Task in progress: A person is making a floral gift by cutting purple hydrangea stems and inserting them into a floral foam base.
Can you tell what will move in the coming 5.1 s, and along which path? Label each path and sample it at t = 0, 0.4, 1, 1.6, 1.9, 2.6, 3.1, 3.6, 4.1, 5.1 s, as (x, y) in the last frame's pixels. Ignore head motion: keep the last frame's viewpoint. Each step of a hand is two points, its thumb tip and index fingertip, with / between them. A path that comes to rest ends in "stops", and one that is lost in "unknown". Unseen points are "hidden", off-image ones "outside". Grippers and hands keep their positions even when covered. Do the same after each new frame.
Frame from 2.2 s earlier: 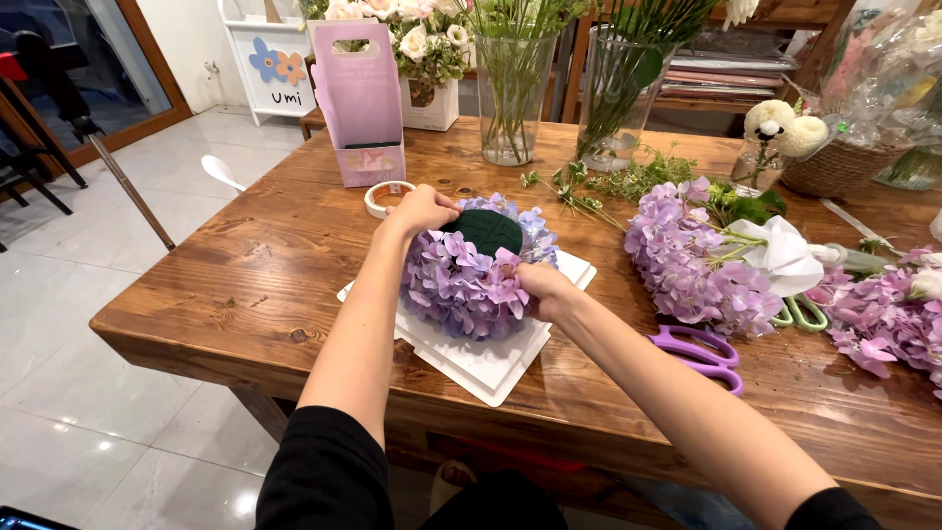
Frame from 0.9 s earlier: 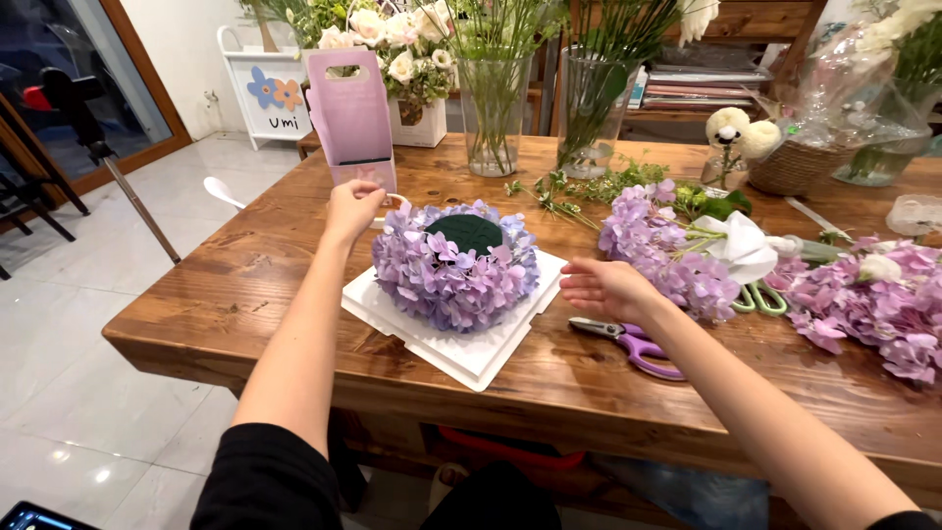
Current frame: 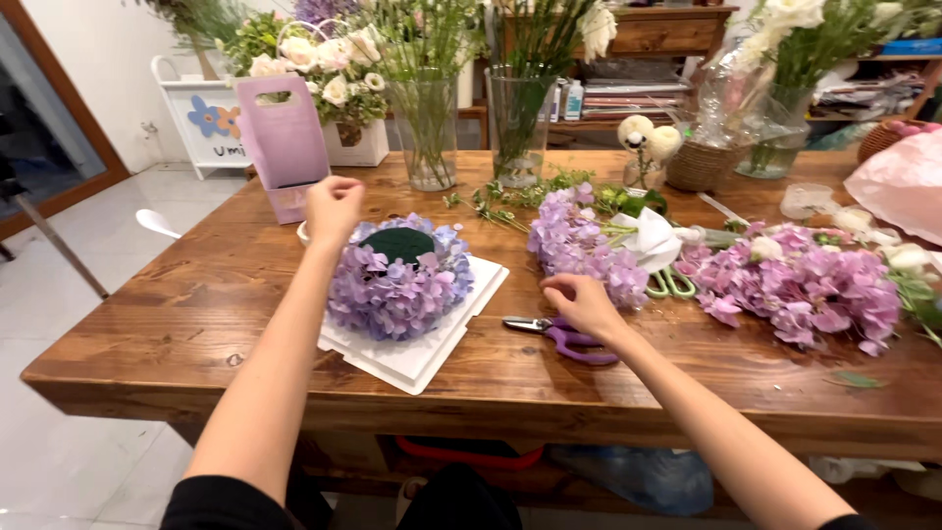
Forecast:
floral foam base with hydrangeas on white tray: (397, 283) (397, 286) (383, 292) (374, 290) stops
purple-handled scissors: (565, 336) (565, 336) (565, 336) (565, 336) (563, 337) (651, 236) (631, 249) (629, 250) (591, 289) (599, 328)
pinkish-purple hydrangea sprig: hidden hidden hidden hidden hidden hidden (569, 210) (566, 205) (518, 198) (430, 285)
left hand: (364, 194)/(364, 187) (300, 299)/(289, 319) (282, 269)/(270, 280) (346, 189)/(346, 189) (515, 187)/(517, 184) (554, 201)/(560, 209) (573, 243)/(576, 243) (576, 238)/(583, 232) (520, 165)/(528, 162) (440, 241)/(431, 250)
right hand: (545, 293)/(539, 285) (494, 267)/(504, 253) (489, 280)/(490, 290) (541, 321)/(536, 313) (576, 352)/(561, 318) (648, 228)/(633, 246) (629, 210)/(607, 264) (625, 215)/(606, 259) (574, 273)/(570, 284) (424, 232)/(431, 253)

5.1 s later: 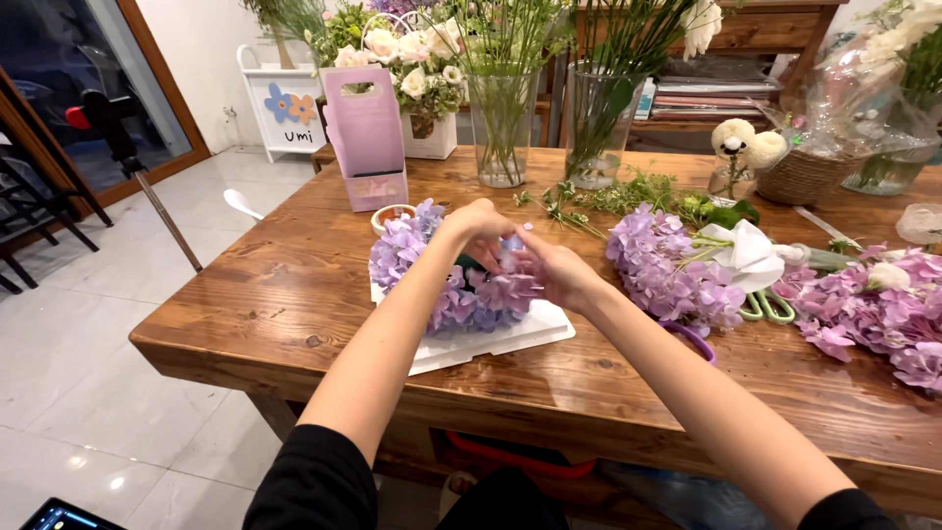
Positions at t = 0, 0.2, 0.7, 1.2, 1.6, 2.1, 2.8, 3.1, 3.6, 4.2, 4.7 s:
pinkish-purple hydrangea sprig: (509, 280) (508, 289) (511, 300) (500, 298) (495, 297) (488, 297) (478, 299) stops
left hand: (523, 236)/(511, 244) (502, 229)/(493, 229) (348, 216)/(357, 216) (377, 248)/(379, 247) (387, 247)/(384, 254) (387, 253)/(386, 261) stops
right hand: (511, 225)/(511, 248) (504, 260)/(509, 269) (508, 284)/(507, 289) (499, 282)/(509, 286) (490, 281)/(504, 284) (484, 279)/(499, 283) (484, 281)/(497, 290) (488, 283)/(498, 292) (490, 283)/(495, 288) (478, 286)/(490, 292) (484, 284)/(499, 289)

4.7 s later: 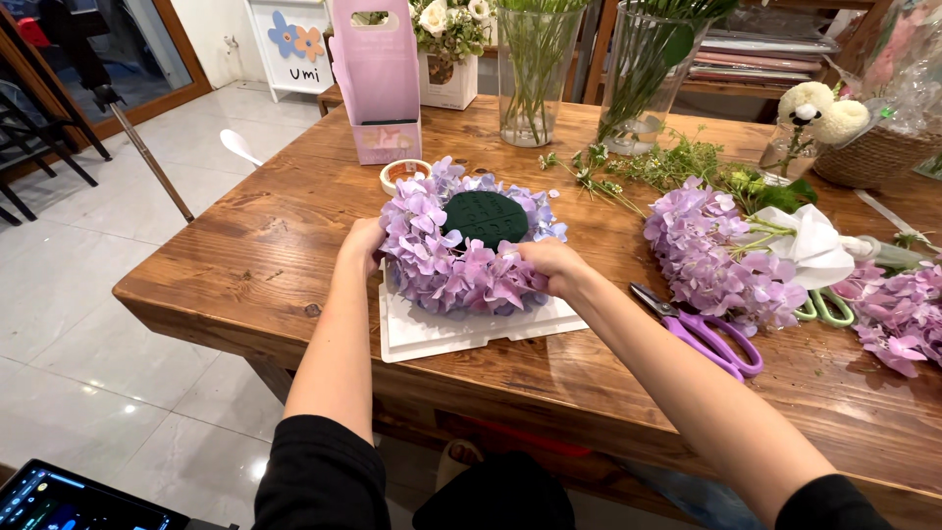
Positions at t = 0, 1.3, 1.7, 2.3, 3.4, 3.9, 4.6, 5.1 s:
pinkish-purple hydrangea sprig: (493, 275) (493, 276) (492, 274) (491, 272) (448, 298) stops
left hand: (406, 218)/(399, 226) (404, 217)/(399, 225) (404, 216)/(397, 225) (404, 219)/(398, 227) (357, 171)/(362, 173) (536, 160)/(538, 160) (421, 123)/(423, 118) (361, 243)/(361, 254)
right hand: (506, 256)/(521, 261) (508, 261)/(513, 263) (499, 254)/(504, 265) (496, 249)/(516, 256) (536, 268)/(528, 263) (650, 317)/(643, 305) (626, 300)/(619, 284) (589, 296)/(586, 272)

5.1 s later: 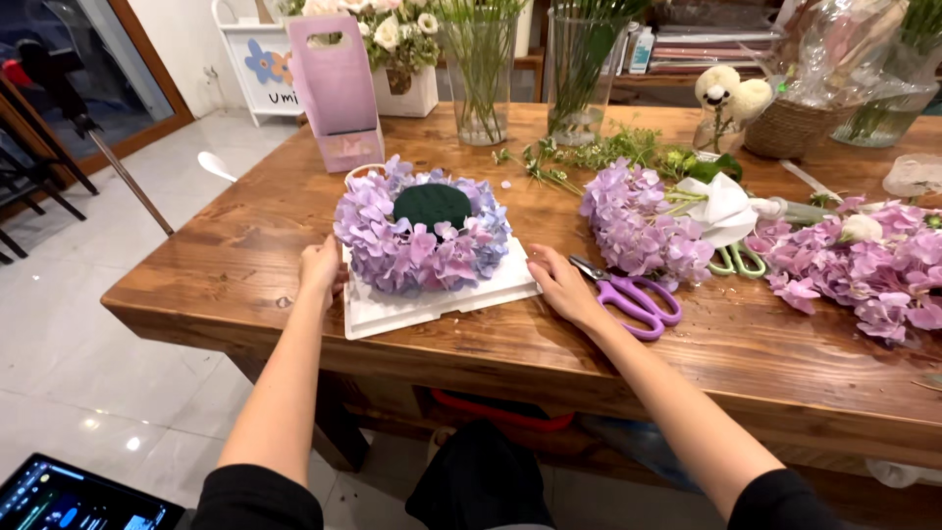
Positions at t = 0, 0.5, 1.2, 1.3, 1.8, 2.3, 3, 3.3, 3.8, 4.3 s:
purple-handled scissors: (627, 297) (627, 297) (627, 297) (627, 297) (627, 297) (616, 306) (731, 225) (753, 246) stops
left hand: (336, 239)/(338, 250) (325, 230)/(333, 241) (328, 225)/(338, 237) (328, 220)/(338, 233) (372, 142)/(372, 141) (577, 166)/(582, 163) (633, 185)/(638, 189) (663, 200)/(669, 206) (665, 230)/(666, 237) (665, 229)/(663, 236)
right hand: (533, 265)/(532, 245) (533, 267)/(518, 259) (520, 290)/(510, 285) (515, 288)/(508, 291) (550, 269)/(551, 270) (612, 327)/(620, 288) (720, 219)/(716, 236) (731, 245)/(735, 261) (724, 240)/(734, 260) (728, 244)/(726, 255)

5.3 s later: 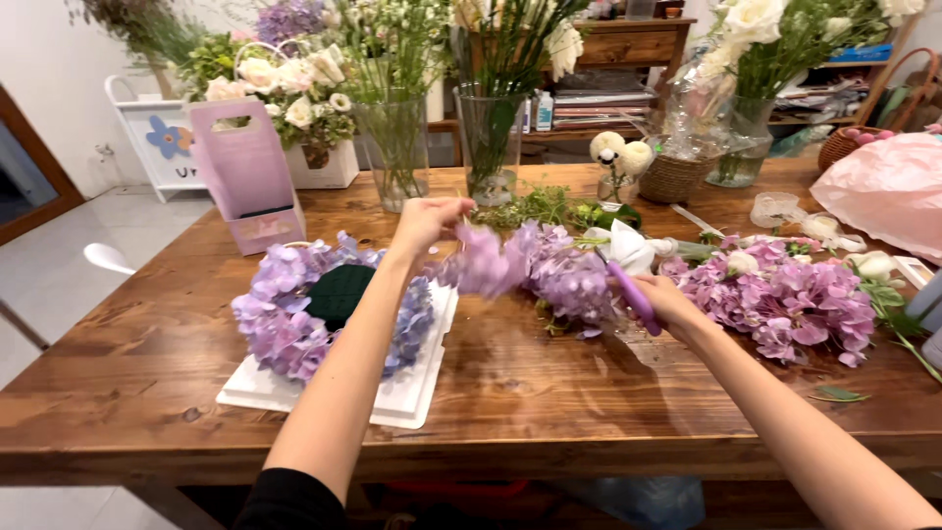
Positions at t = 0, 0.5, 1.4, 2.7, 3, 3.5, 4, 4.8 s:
purple-handled scissors: (630, 291) (566, 359) (518, 377) (518, 377) (518, 377) (518, 377) (518, 377) (618, 347)
large lilac hydrangea sprig: (483, 262) (455, 315) (382, 319) (384, 337) (419, 346) (414, 359) (470, 318) (503, 315)
left hand: (462, 198)/(470, 195) (442, 251)/(443, 251) (378, 274)/(381, 265) (234, 273)/(233, 264) (229, 275)/(228, 267) (226, 260)/(228, 252) (480, 278)/(478, 281) (508, 289)/(505, 289)
right hand: (619, 279)/(618, 290) (567, 355)/(558, 333) (381, 275)/(381, 290) (372, 310)/(386, 329) (391, 310)/(405, 326) (423, 314)/(419, 322) (500, 274)/(491, 267) (607, 327)/(593, 332)

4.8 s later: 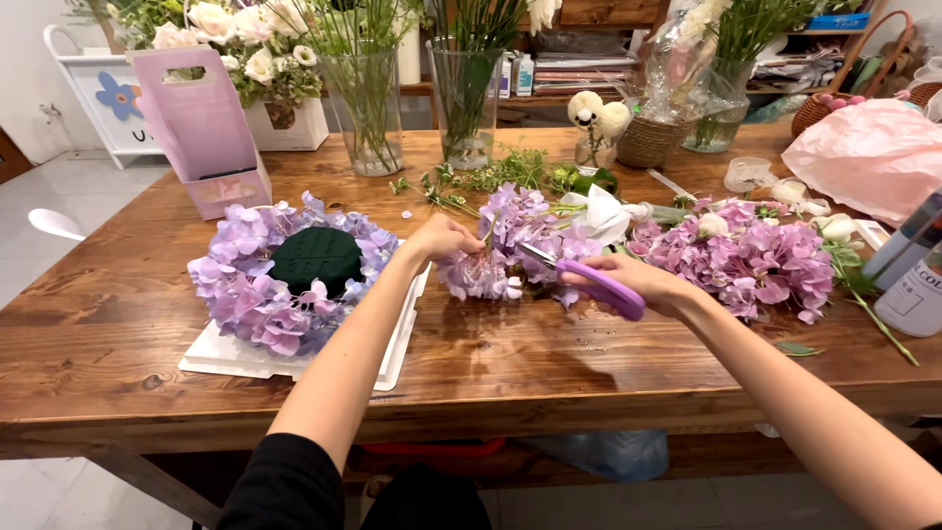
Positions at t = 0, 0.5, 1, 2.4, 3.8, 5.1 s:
floral foam base with hydrangeas on white tray: (303, 289) (303, 289) (303, 289) (303, 289) (339, 285) (342, 285)
purple-handled scissors: (589, 281) (558, 273) (558, 255) (436, 329) stops
small hydrangea floret cluster: hidden hidden hidden (410, 277) (384, 298) (370, 298)
left hand: (486, 248)/(483, 248) (497, 252)/(495, 251) (489, 242)/(490, 246) (338, 220)/(340, 210) (240, 216)/(234, 225) (256, 226)/(263, 238)
right hand: (582, 282)/(569, 288) (537, 266)/(539, 285) (548, 257)/(540, 269) (394, 262)/(400, 263) (372, 287)/(386, 294) (367, 289)/(373, 295)

